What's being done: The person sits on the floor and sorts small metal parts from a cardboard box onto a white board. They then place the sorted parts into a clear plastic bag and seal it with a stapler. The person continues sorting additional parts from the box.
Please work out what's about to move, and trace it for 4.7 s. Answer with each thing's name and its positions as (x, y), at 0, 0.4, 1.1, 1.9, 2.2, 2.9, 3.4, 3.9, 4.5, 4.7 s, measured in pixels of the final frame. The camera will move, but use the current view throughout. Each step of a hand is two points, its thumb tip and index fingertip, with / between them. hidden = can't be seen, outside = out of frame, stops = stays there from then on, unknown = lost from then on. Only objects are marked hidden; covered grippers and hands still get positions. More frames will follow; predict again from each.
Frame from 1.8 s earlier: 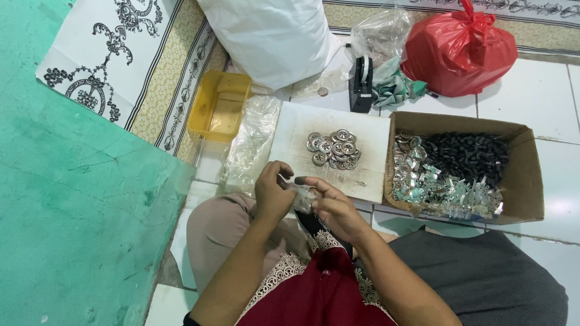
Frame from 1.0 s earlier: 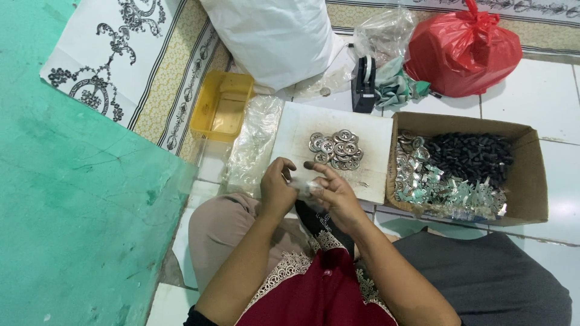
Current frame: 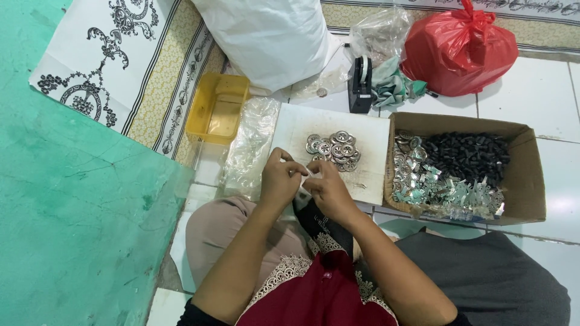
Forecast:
small clear plastic bag: (304, 181) (304, 164) (316, 167) (314, 164) (315, 163) (304, 163) (306, 162) (311, 157) (305, 156) (303, 155)
left hand: (295, 172)/(305, 175) (285, 162)/(293, 159) (306, 167)/(309, 163) (307, 166)/(309, 160) (307, 166)/(309, 158) (307, 164)/(307, 151) (307, 165)/(308, 150) (300, 159)/(305, 155) (288, 158)/(296, 154) (287, 158)/(295, 153)
right hand: (313, 187)/(310, 193) (338, 163)/(334, 155) (343, 163)/(337, 151) (358, 150)/(361, 141) (362, 144)/(369, 136) (322, 162)/(318, 150) (318, 163)/(307, 152) (315, 159)/(320, 139) (323, 165)/(315, 144) (321, 164)/(314, 148)

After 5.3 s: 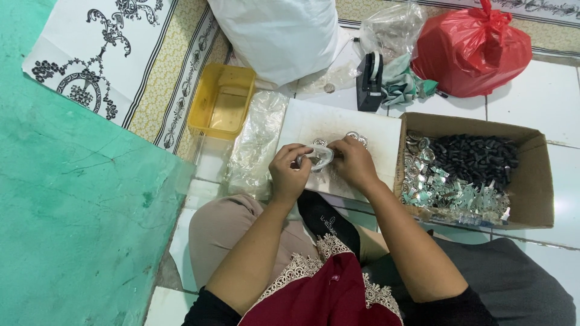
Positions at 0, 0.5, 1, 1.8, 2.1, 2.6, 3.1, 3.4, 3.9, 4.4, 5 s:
bunch of round silver metal discs: (340, 145) (341, 158) (333, 151) (333, 152) (341, 157) (350, 152) (345, 156) (348, 158) (343, 154) (341, 160) (344, 160)
left hand: (303, 157)/(310, 150) (313, 159)/(314, 145) (302, 159)/(308, 143) (302, 158)/(306, 141) (314, 159)/(316, 141) stops
right hand: (334, 163)/(330, 149) (330, 144)/(338, 121) (329, 145)/(323, 131) (327, 148)/(326, 133) (322, 144)/(332, 117) (349, 143)/(355, 127) (340, 151)/(340, 141) (351, 139)/(351, 131) (322, 156)/(327, 143) (337, 162)/(331, 146) (340, 147)/(338, 138)

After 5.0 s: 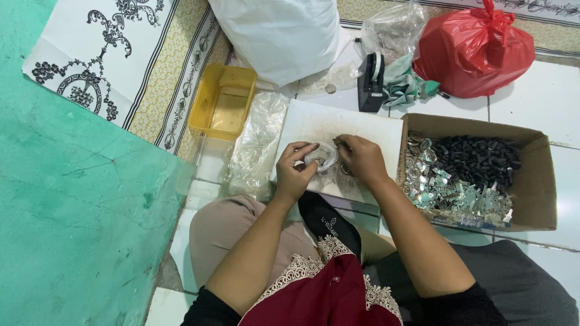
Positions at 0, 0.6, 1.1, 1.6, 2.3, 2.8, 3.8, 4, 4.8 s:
small clear plastic bag: (323, 158) (320, 159) (325, 159) (332, 160) (335, 162) (333, 162) (330, 160) (330, 160) (320, 158)
bunch of round silver metal discs: (344, 160) (334, 157) (351, 160) (352, 162) (354, 163) (356, 163) (347, 167) (346, 167) (327, 157)
left hand: (314, 162)/(316, 142) (318, 163)/(314, 140) (320, 163)/(316, 141) (329, 168)/(327, 144) (329, 168)/(326, 144) (328, 168)/(326, 143) (325, 168)/(323, 143) stops
right hand: (341, 147)/(338, 138) (322, 155)/(322, 147) (346, 170)/(348, 146) (357, 169)/(353, 150) (359, 162)/(358, 145) (358, 146)/(360, 131) (357, 174)/(349, 158) (355, 174)/(350, 156) (321, 154)/(325, 147)

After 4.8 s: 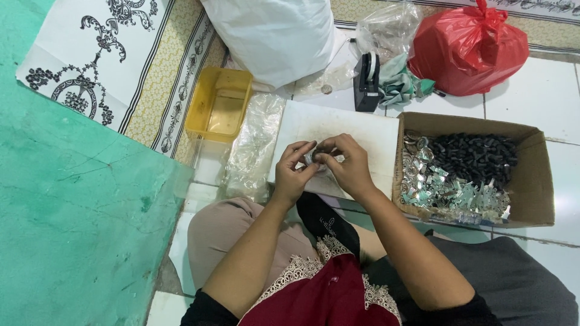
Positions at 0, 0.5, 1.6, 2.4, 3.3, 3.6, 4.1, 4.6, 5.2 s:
small clear plastic bag: (315, 158) (320, 158) (325, 166) (342, 171) (346, 169) (343, 162) (339, 163) (337, 163) (337, 168)
bunch of round silver metal discs: (322, 158) (338, 168) (324, 171) (339, 180) (337, 187) (336, 180) stops
left hand: (317, 166)/(313, 141) (314, 163)/(311, 140) (314, 158)/(317, 153) (325, 153)/(336, 128) (338, 167)/(329, 168) (345, 142)/(335, 134) (329, 137)/(328, 125) (319, 134)/(326, 128) (332, 151)/(328, 136)
right hand: (316, 154)/(320, 147) (337, 176)/(336, 162) (341, 154)/(337, 143) (364, 175)/(374, 166) (366, 134)/(368, 127) (357, 128)/(360, 122) (355, 132)/(355, 124) (355, 139)/(352, 137) (349, 156)/(350, 146)

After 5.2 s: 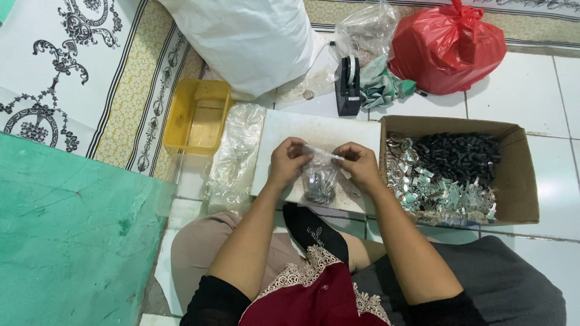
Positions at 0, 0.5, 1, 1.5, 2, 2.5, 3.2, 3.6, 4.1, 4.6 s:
small clear plastic bag: (320, 177) (320, 182) (323, 180) (323, 169) (324, 165) (320, 161) (321, 166) stops
bunch of round silver metal discs: (319, 187) (320, 188) (323, 186) (322, 174) (323, 168) (315, 166) (321, 172) stops
left hand: (313, 160)/(308, 145) (318, 169)/(316, 158) (322, 165)/(317, 158) (318, 160)/(312, 155) (315, 154)/(309, 152) (314, 155)/(311, 151) (313, 153)/(309, 150) stops
right hand: (332, 164)/(333, 153) (332, 171)/(332, 163) (335, 165)/(335, 147) (318, 185)/(316, 185) (313, 195)/(318, 191) (316, 176)/(319, 174) (355, 91)/(363, 78) (352, 88)/(366, 79) (356, 103)/(362, 103) (361, 107)/(378, 94)

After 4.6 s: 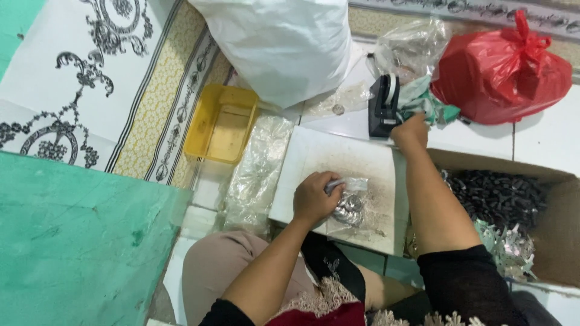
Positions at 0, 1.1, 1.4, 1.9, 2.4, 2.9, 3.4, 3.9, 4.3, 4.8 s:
small clear plastic bag: (349, 204) (345, 200) (344, 201) (348, 206) (353, 202) (349, 205) (349, 211) (253, 185) (198, 190) (197, 188)
bunch of round silver metal discs: (349, 209) (345, 208) (344, 208) (348, 211) (353, 206) (359, 206) (352, 213) (260, 191) (199, 193) (200, 188)
left hand: (342, 187)/(337, 181) (341, 188)/(340, 176) (340, 188)/(340, 176) (341, 188)/(339, 176) (347, 192)/(344, 184) (323, 189)/(333, 181) (339, 203)/(329, 201) (254, 193)/(233, 173) (178, 188)/(171, 192) (188, 186)/(172, 190)
right hand: (396, 134)/(417, 121) (347, 196)/(360, 169) (349, 195)/(353, 166) (345, 190)/(362, 161) (342, 222)/(366, 191) (362, 225)/(360, 211) (353, 217)/(365, 211) (264, 194)/(278, 170) (207, 187)/(215, 171) (199, 192)/(192, 179)

